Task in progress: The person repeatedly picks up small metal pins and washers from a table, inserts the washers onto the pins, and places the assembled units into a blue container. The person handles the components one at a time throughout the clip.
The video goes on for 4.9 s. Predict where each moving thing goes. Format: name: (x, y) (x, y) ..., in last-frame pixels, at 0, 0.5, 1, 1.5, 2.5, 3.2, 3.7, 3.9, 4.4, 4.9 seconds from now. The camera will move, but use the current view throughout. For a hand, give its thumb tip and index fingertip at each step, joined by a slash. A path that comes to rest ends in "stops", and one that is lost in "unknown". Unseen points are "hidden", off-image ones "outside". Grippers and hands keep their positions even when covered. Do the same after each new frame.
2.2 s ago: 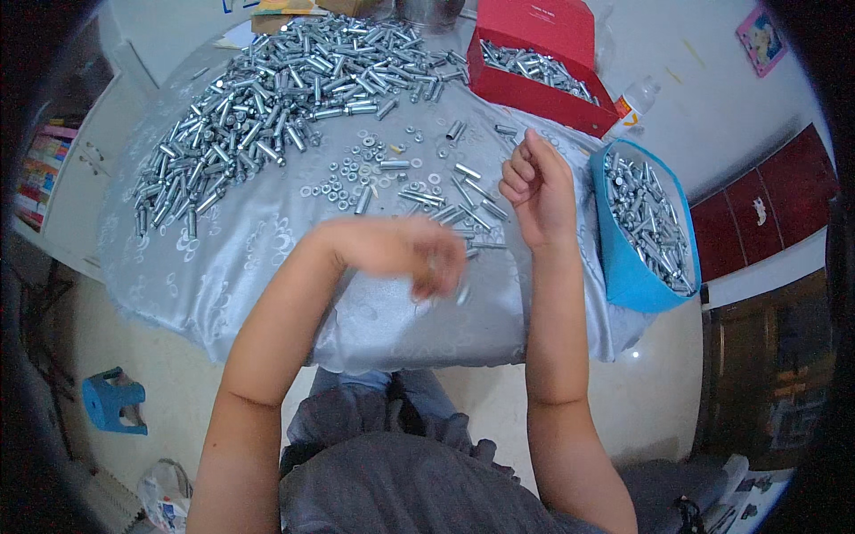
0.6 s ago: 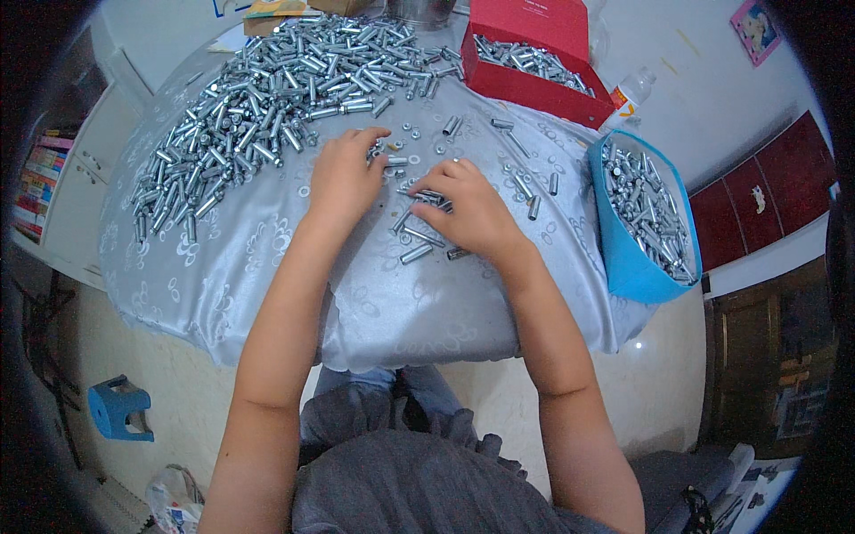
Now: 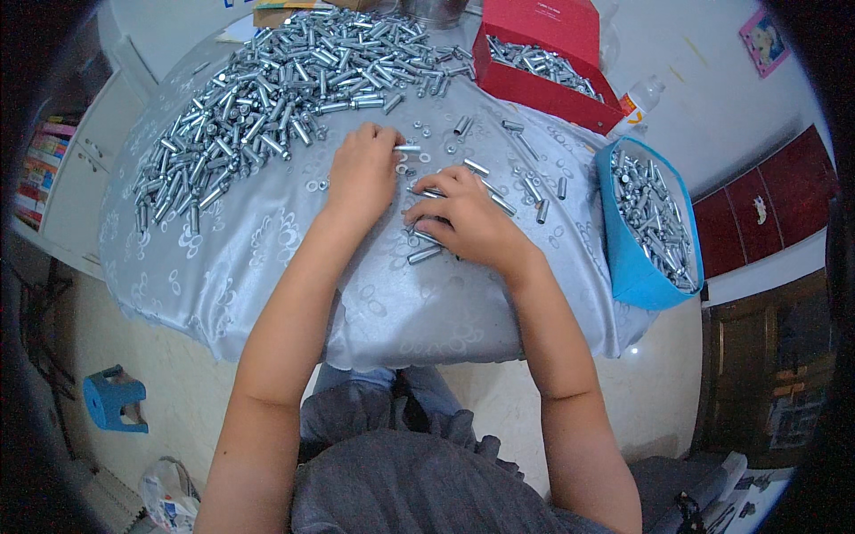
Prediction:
metal sleeve tube: (407, 148) (449, 149) (457, 165) (439, 155) (433, 142) (415, 145) (403, 148) (403, 147) (412, 156) (412, 156)
threaded metal pin: hidden (490, 138) (480, 146) (473, 144) (446, 160) hidden hidden hidden (426, 148) (427, 148)
metal sleeve tube: (476, 167) (476, 167) (476, 167) (476, 167) (476, 167) (476, 167) (477, 164) (484, 152) stops
left hand: (396, 157)/(396, 140) (444, 165)/(444, 155) (452, 178)/(451, 161) (445, 168)/(443, 150) (449, 144)/(444, 158) (445, 153)/(444, 179) (409, 129)/(417, 147) (414, 130)/(419, 148) (421, 140)/(429, 157) (419, 141)/(429, 158)
right hand: (428, 226)/(417, 213) (491, 147)/(494, 130) (494, 143)/(500, 130) (489, 149)/(499, 136) (451, 177)/(452, 180) (498, 150)/(496, 147) (484, 188)/(477, 177) (483, 189)/(475, 174) (480, 190)/(477, 179) (475, 191)/(475, 176)

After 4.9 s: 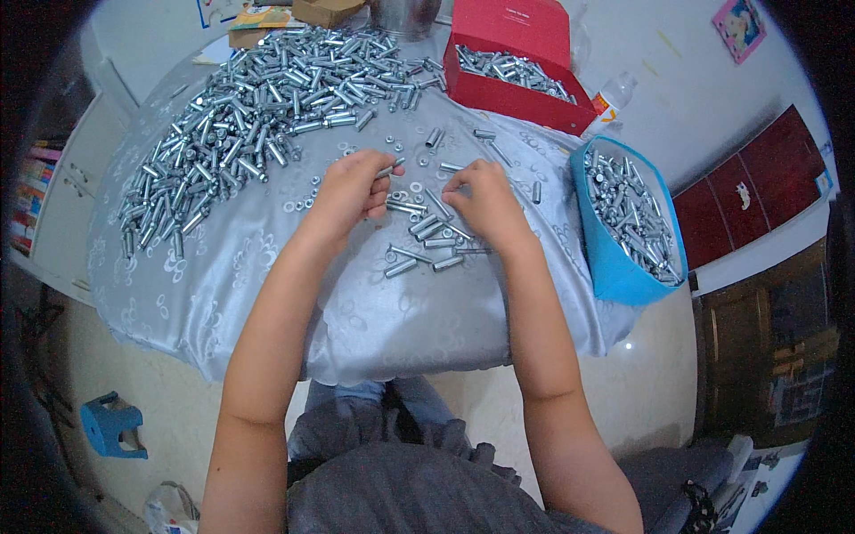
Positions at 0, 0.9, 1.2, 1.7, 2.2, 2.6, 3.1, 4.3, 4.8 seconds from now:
metal sleeve tube: (383, 171) (393, 176) (395, 176) (402, 186) (395, 190) (391, 192) hidden hidden hidden
threaded metal pin: (398, 162) (406, 167) (408, 167) (414, 182) (410, 185) (402, 188) hidden hidden hidden
flat metal washer: hidden hidden (463, 186) (421, 180) (414, 184) (405, 184) hidden hidden hidden
left hand: (390, 155)/(402, 171) (400, 161)/(408, 177) (402, 162)/(409, 177) (410, 173)/(409, 190) (406, 168)/(403, 190) (398, 150)/(413, 181) (412, 158)/(423, 186) (415, 170)/(420, 190) (415, 170)/(418, 190)
right hand: (451, 200)/(450, 185) (464, 191)/(476, 185) (463, 191)/(472, 185) (428, 179)/(426, 171) (421, 183)/(417, 177) (409, 186)/(406, 175) (416, 188)/(419, 151) (523, 176)/(528, 176) (516, 176)/(524, 175)

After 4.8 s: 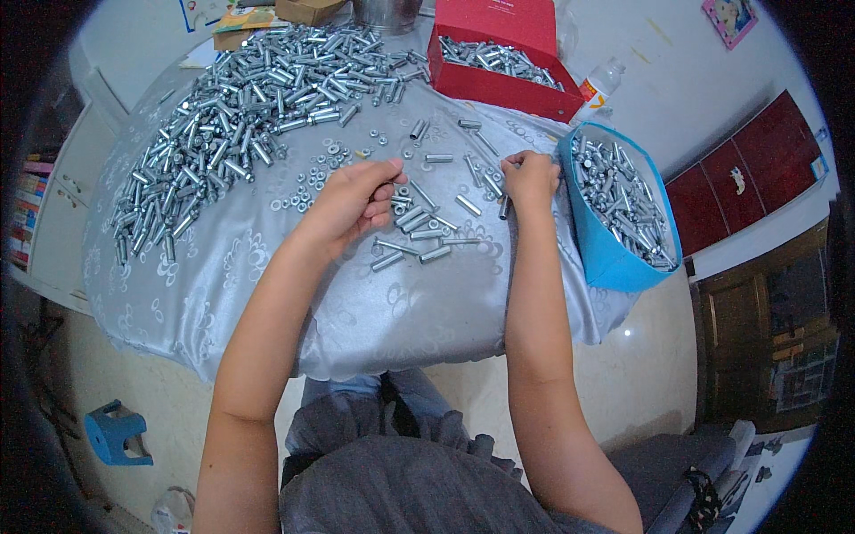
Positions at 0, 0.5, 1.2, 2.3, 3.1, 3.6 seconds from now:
metal sleeve tube: hidden hidden hidden (353, 169) (369, 182) (380, 190)
small spring washer: (509, 163) (420, 169) (447, 148) (428, 158) (408, 168) (404, 180)
left hand: (397, 163)/(402, 183) (397, 162)/(401, 180) (388, 154)/(392, 171) (384, 156)/(387, 164) (392, 160)/(395, 173) (396, 170)/(396, 184)
right hand: (504, 166)/(512, 164) (424, 173)/(422, 167) (447, 153)/(449, 145) (432, 163)/(434, 151) (419, 178)/(417, 162) (415, 181)/(411, 174)

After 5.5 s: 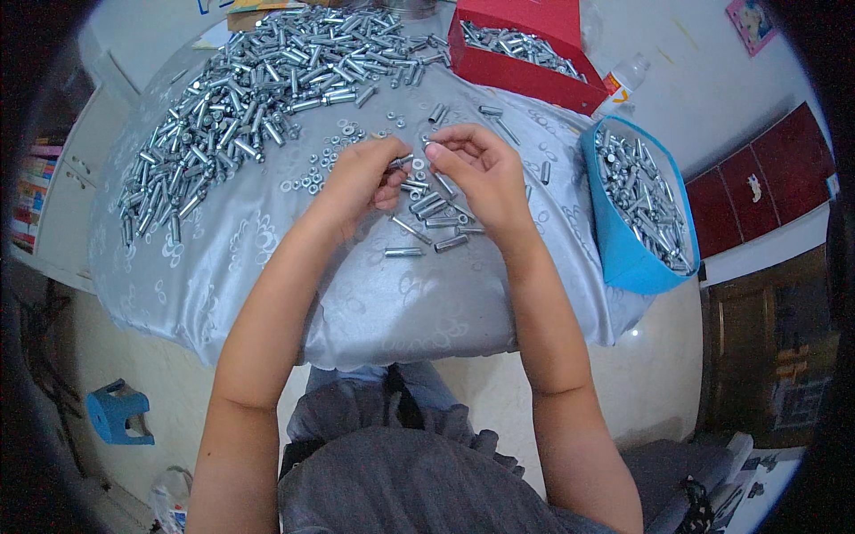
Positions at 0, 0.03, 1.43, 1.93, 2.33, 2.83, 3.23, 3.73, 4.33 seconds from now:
metal sleeve tube: (398, 162) (400, 162) (392, 155) (392, 157) (397, 164) (403, 165) (401, 167) (404, 168) (420, 174)
threaded metal pin: (409, 158) (411, 158) (405, 153) (406, 156) (410, 163) (414, 165) (416, 167) (419, 167) (426, 174)
metal hex nut: (427, 142) (427, 142) (412, 153) (412, 156) (417, 163) (421, 166) (421, 167) (424, 167) (430, 174)
left hand: (406, 142)/(400, 161) (407, 143)/(402, 162) (391, 124)/(397, 136) (393, 123)/(396, 134) (400, 127)/(401, 138) (406, 129)/(406, 142) (408, 130)/(409, 146) (409, 132)/(410, 146) (413, 138)/(413, 141)
right hand: (430, 154)/(430, 143) (430, 154)/(428, 143) (421, 164)/(414, 146) (422, 167)/(423, 153) (425, 176)/(426, 152) (421, 185)/(427, 157) (422, 185)/(428, 156) (421, 185)/(425, 156) (424, 158)/(425, 191)

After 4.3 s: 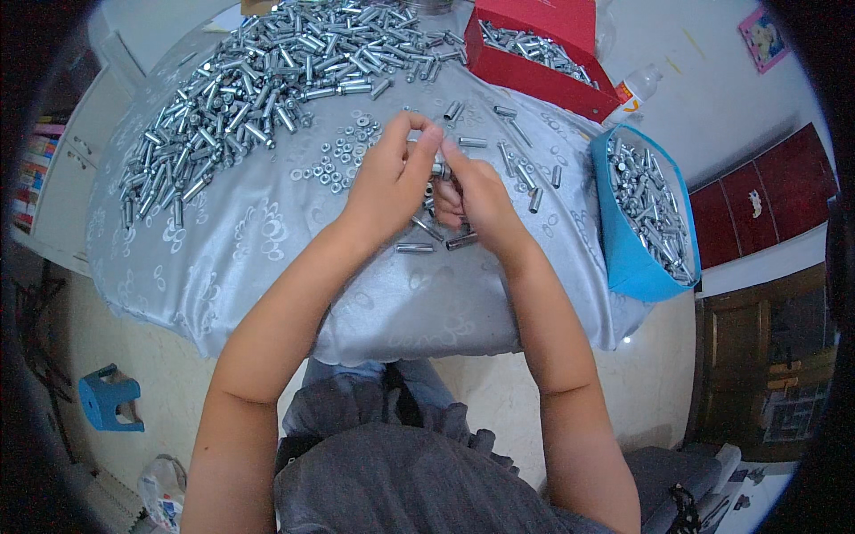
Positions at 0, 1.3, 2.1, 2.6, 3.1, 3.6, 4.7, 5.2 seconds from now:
metal sleeve tube: (436, 170) (422, 148) hidden hidden hidden hidden hidden hidden
threaded metal pin: (442, 171) (445, 136) hidden hidden hidden hidden hidden hidden
metal sleeve tube: (415, 247) (415, 247) (415, 247) (412, 247) (465, 147) (479, 136) (462, 148) (451, 145)
threaded metal pin: (427, 228) (427, 228) (427, 228) (427, 228) (427, 222) (441, 134) (487, 148) (461, 142)
metal hex nut: (446, 171) (451, 132) hidden hidden hidden hidden hidden hidden
left hand: (432, 133)/(431, 137) (449, 155)/(444, 139) (337, 84)/(366, 86) (389, 125)/(390, 102) (409, 219)/(412, 206) (414, 145)/(408, 139) (434, 150)/(436, 139) (449, 145)/(452, 165)
right hand: (440, 155)/(439, 187) (512, 118)/(482, 148) (514, 121)/(498, 145) (430, 256)/(427, 239) (460, 164)/(459, 156) (477, 144)/(473, 131) (455, 159)/(443, 146) (464, 146)/(459, 135)

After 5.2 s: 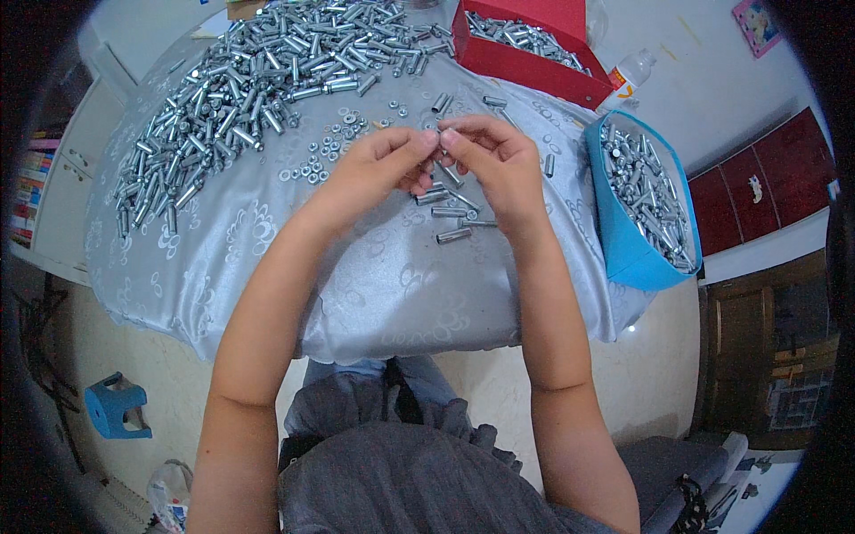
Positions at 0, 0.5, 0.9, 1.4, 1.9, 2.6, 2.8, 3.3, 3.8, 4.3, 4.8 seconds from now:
threaded metal pin: (441, 132) (421, 122) (417, 134) (412, 130) (413, 139) (414, 154) hidden hidden hidden (377, 132) (374, 129)
flat metal washer: hidden hidden hidden (486, 165) (440, 149) (428, 150) hidden hidden hidden hidden hidden
left hand: (434, 137)/(439, 158) (405, 119)/(394, 154) (402, 128)/(417, 144) (405, 123)/(411, 140) (426, 142)/(428, 164) (423, 135)/(423, 159) (431, 131)/(429, 158) (418, 120)/(431, 157) (406, 119)/(412, 139) (386, 110)/(388, 133) (391, 110)/(391, 133)
right hand: (449, 138)/(445, 126) (516, 136)/(518, 125) (495, 176)/(497, 165) (488, 175)/(494, 168) (450, 150)/(444, 141) (438, 153)/(439, 146) (436, 150)/(435, 143) (427, 159)/(428, 142) (466, 132)/(462, 116) (506, 139)/(503, 126) (513, 124)/(506, 117)

